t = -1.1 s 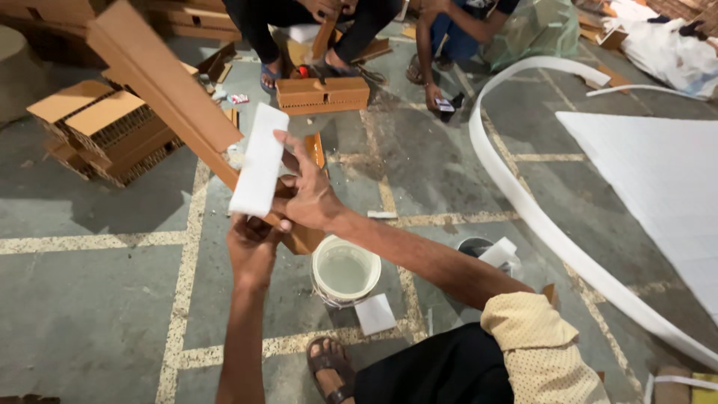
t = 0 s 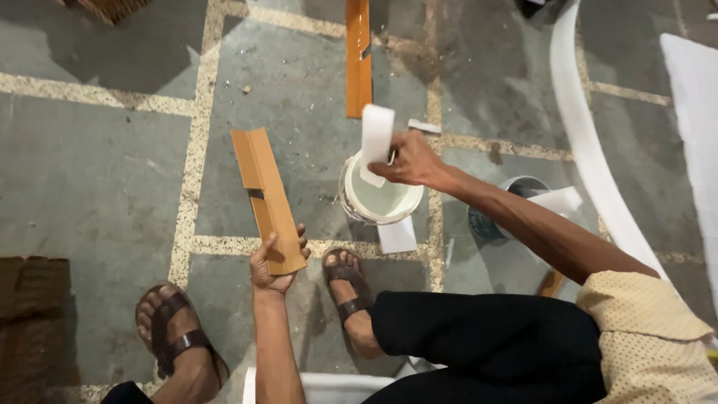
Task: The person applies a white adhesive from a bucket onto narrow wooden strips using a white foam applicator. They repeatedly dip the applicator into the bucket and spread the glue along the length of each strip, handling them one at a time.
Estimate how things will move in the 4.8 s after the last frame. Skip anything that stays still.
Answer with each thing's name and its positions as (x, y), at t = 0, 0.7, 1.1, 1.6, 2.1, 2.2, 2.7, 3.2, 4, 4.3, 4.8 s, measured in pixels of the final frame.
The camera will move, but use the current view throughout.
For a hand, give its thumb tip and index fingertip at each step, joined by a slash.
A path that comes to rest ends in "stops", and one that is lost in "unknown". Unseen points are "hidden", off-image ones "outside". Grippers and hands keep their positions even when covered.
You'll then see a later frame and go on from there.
notched brown angle strip: (267, 200) (302, 161) (312, 162) (332, 171) (351, 167) (353, 167) (353, 171) (347, 167) (348, 173) (351, 174) (354, 177)
white foam applicator strip: (376, 143) (386, 164) (411, 140) (411, 119) (392, 105) (388, 107) outside (417, 19) (425, 27) (413, 56) (430, 34)
left hand: (271, 235)/(290, 220) (266, 237)/(315, 224) (272, 240)/(323, 232) (293, 239)/(338, 236) (316, 245)/(343, 209) (319, 245)/(344, 209) (316, 248)/(346, 209) (308, 251)/(345, 208) (304, 253)/(349, 223) (304, 253)/(354, 234) (305, 257)/(355, 234)
right hand: (373, 167)/(374, 154) (385, 178)/(386, 174) (409, 150)/(407, 155) (415, 131)/(414, 138) (384, 113)/(379, 87) (384, 114)/(378, 85) (427, 32)/(434, 19) (399, 60)/(399, 49) (394, 78)/(387, 74) (379, 71)/(376, 59) (392, 53)/(403, 43)

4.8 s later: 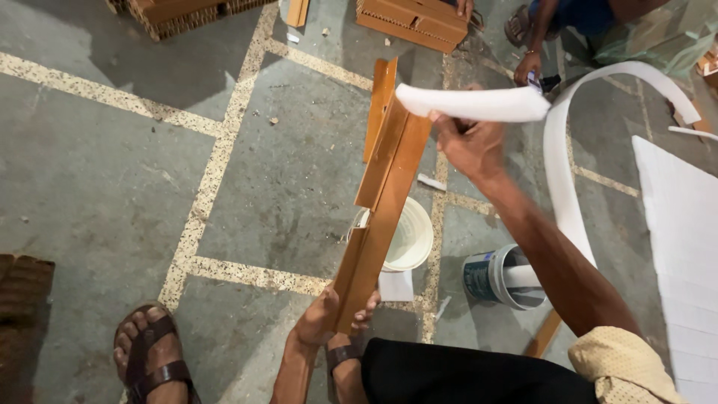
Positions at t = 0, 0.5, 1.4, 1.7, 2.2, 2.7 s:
notched brown angle strip: (380, 218) (378, 215) (383, 214) (377, 213) (374, 214) (368, 210)
white foam applicator strip: (471, 104) (501, 94) (483, 97) (510, 94) (466, 110) (415, 186)
left hand: (327, 290)/(373, 272) (324, 291)/(370, 272) (337, 290)/(360, 251) stops
right hand: (434, 114)/(445, 107) (448, 121)/(448, 115) (435, 117)/(433, 116) (456, 118)/(454, 109) (423, 127)/(436, 117) (383, 200)/(390, 191)

